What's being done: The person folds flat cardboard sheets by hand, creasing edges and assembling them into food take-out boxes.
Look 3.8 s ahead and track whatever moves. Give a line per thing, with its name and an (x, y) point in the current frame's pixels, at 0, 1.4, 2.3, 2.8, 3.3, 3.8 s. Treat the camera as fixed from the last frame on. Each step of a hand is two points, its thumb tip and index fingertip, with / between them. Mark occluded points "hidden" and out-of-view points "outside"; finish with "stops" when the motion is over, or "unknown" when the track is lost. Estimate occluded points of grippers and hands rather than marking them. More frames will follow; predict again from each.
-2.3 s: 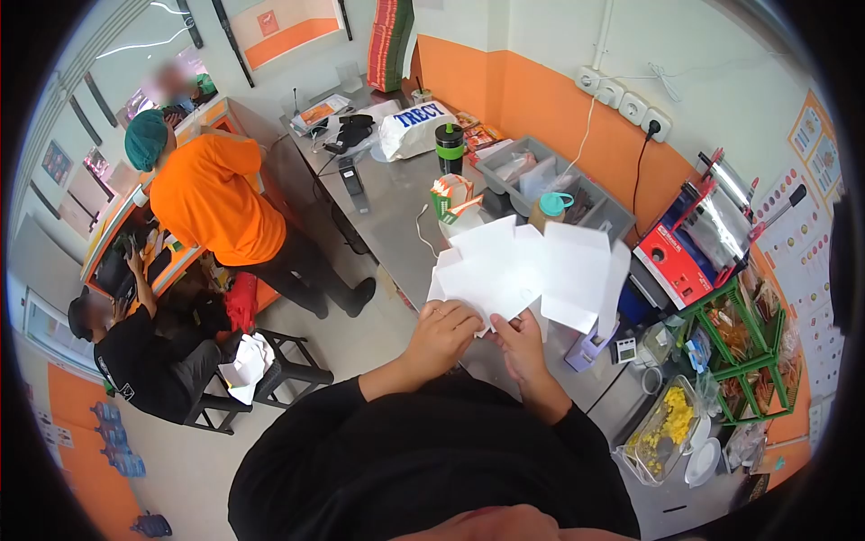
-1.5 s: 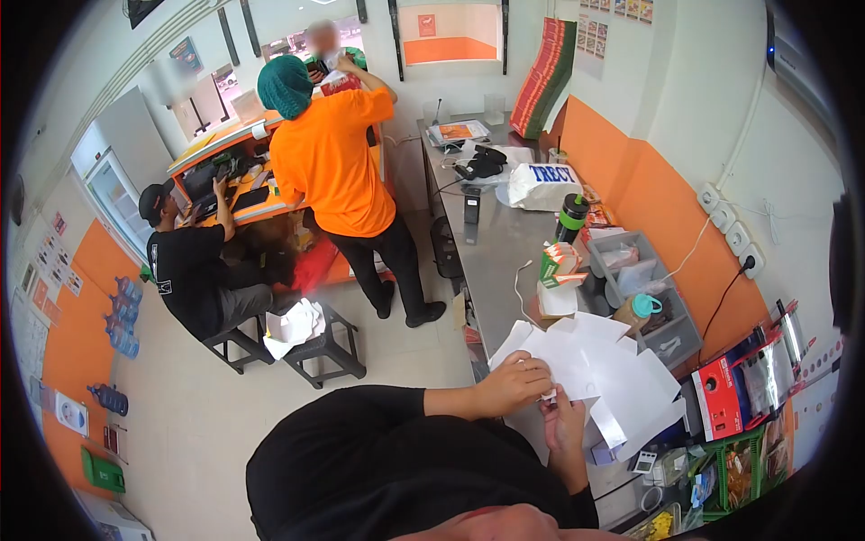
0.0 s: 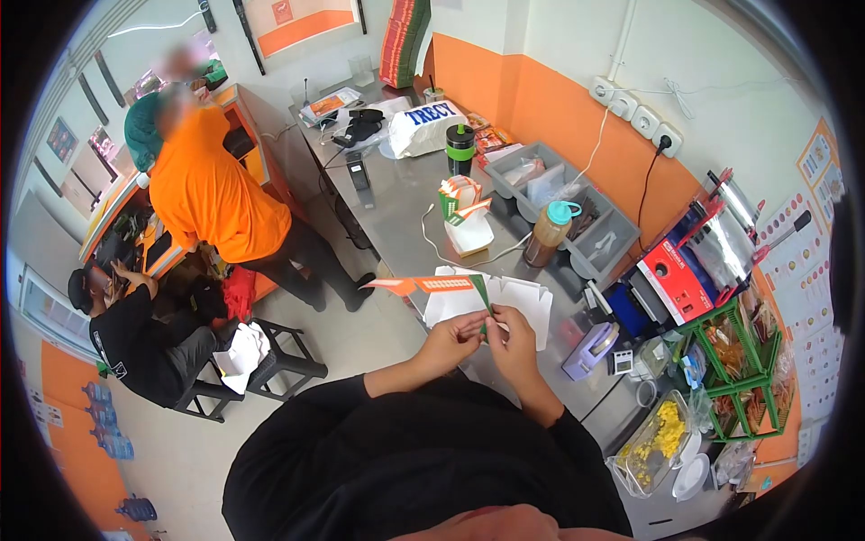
orange, green and white cardboard take-out box: (443, 288) (431, 318) stops
left hand: (482, 338)/(489, 313) (476, 332)/(478, 316) (474, 332)/(474, 314) (476, 336)/(475, 310) (481, 328)/(476, 299) (477, 328)/(475, 309)
right hand: (490, 323)/(493, 311) (491, 325)/(494, 327) stops

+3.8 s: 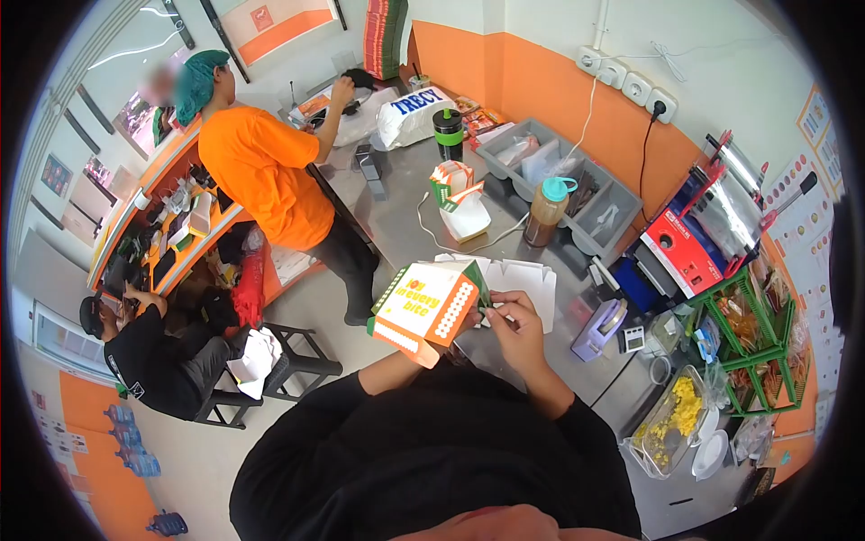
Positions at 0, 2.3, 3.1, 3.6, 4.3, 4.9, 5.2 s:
orange, green and white cardboard take-out box: (430, 306) (431, 329) (427, 330) (431, 322) (428, 289) (436, 299) (439, 284)

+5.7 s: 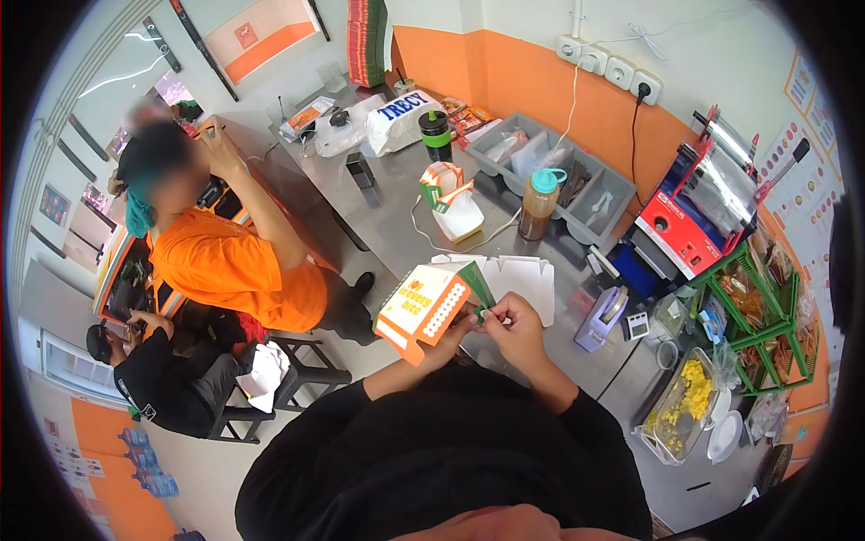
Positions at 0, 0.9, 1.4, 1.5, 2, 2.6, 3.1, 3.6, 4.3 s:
orange, green and white cardboard take-out box: (430, 306) (431, 305) (429, 305) (427, 303) (430, 299) (426, 282) (457, 267) (467, 288) (477, 290)
left hand: (475, 320)/(475, 313) (474, 321)/(472, 316) (477, 319)/(475, 317) (477, 319)/(475, 318) (476, 319)/(474, 312) (475, 316)/(473, 315) (473, 319)/(473, 316) (479, 347)/(480, 352) (482, 345)/(480, 353)
right hand: (487, 314)/(493, 318) (482, 315)/(490, 317) (484, 313)/(491, 313) (483, 314)/(491, 313) (484, 312)/(490, 312) (480, 314)/(485, 316) (489, 308)/(495, 312) (489, 350)/(488, 340) (491, 337)/(501, 331)

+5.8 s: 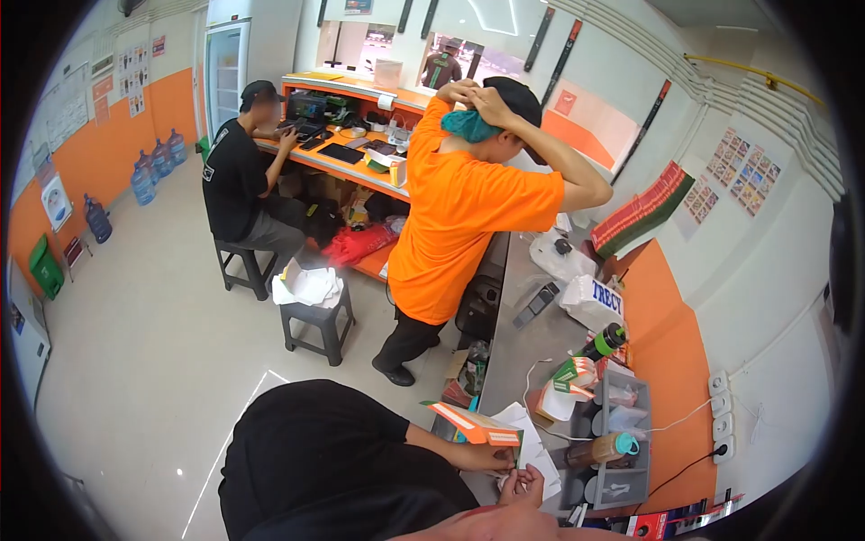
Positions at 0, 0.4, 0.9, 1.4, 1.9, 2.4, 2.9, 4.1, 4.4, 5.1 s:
orange, green and white cardboard take-out box: (484, 429) (464, 432) (488, 429) (513, 427) (516, 428) (517, 433) (514, 432) (579, 450) (557, 447) (567, 449)
left hand: (510, 466)/(508, 463) (495, 456)/(495, 456) (520, 459)/(515, 459) (518, 468)/(517, 469) (522, 470)/(522, 468) (526, 472)/(526, 469) (522, 468)/(527, 463) (571, 445)/(574, 446) (557, 466)/(557, 461) (565, 466)/(567, 462)
right hand: (512, 473)/(520, 473) (506, 471)/(510, 472) (523, 471)/(521, 475) (531, 477)/(532, 482) (531, 476)/(532, 481) (531, 478)/(533, 479) (523, 481)/(527, 483) (568, 485)/(584, 471) (564, 483)/(580, 472) (581, 478)/(586, 478)

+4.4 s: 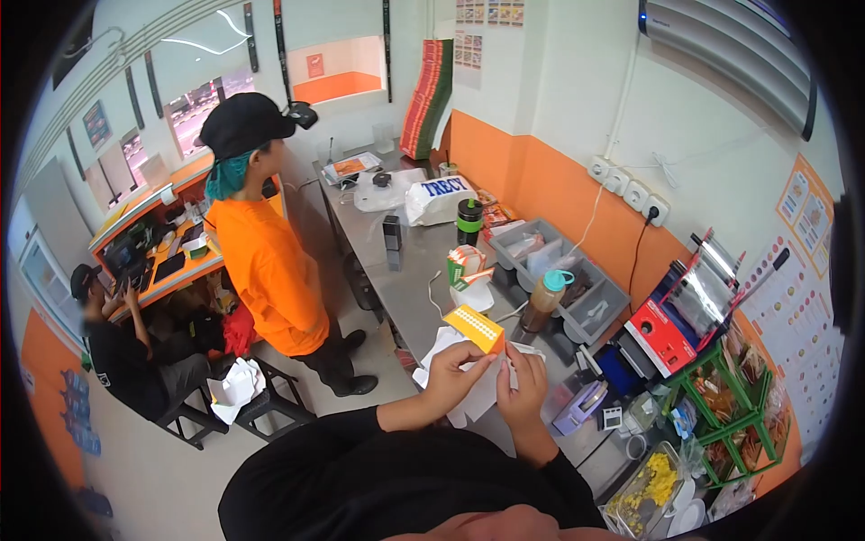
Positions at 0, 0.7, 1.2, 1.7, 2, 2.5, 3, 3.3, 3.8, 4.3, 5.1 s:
orange, green and white cardboard take-out box: (470, 345) (476, 341) (485, 344) (471, 320) (458, 335) (471, 337) (460, 335) (458, 337) (468, 346) stops
left hand: (489, 357)/(487, 354) (492, 354)/(491, 349) (492, 357)/(489, 354) (490, 351)/(492, 343) (489, 352)/(499, 348) (489, 366)/(509, 346) (473, 372)/(479, 357) (484, 369)/(483, 362) (482, 359)/(482, 359) stops
right hand: (507, 366)/(509, 348) (512, 353)/(516, 350) (509, 356)/(514, 355) (504, 362)/(512, 357) (498, 364)/(508, 358) (500, 364)/(509, 344) (510, 363)/(515, 353) (502, 359)/(508, 355) (498, 363)/(498, 358) stops

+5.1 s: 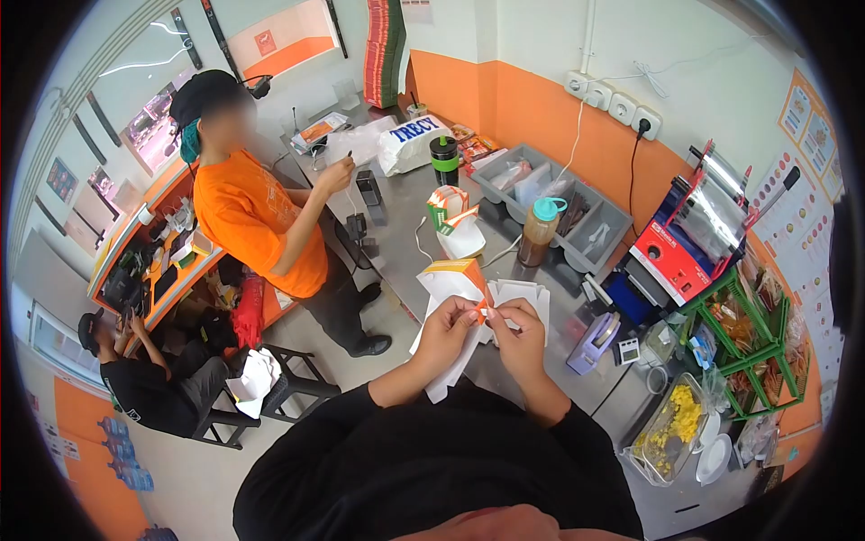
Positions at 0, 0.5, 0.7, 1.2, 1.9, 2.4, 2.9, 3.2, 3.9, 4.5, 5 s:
orange, green and white cardboard take-out box: (454, 300) (456, 301) (451, 288) (442, 302) (484, 279) (445, 273) (442, 284) (444, 290) (453, 298) (481, 275) (510, 304)
left hand: (474, 312)/(476, 311) (475, 313)/(479, 304) (460, 297)/(467, 286) (445, 292)/(446, 285) (488, 334)/(489, 326) (481, 321)/(477, 324) (481, 322)/(483, 326) (481, 321)/(483, 329) (471, 315)/(479, 316) (459, 313)/(463, 298) (469, 327)/(462, 313)
right hand: (491, 313)/(490, 315) (487, 318)/(486, 310) (491, 322)/(486, 309) (467, 347)/(478, 326) (510, 313)/(513, 317) (497, 324)/(502, 324) (494, 320)/(495, 317) (495, 322)/(496, 324) (486, 331)/(485, 324) (520, 311)/(498, 311) (540, 305)/(535, 290)

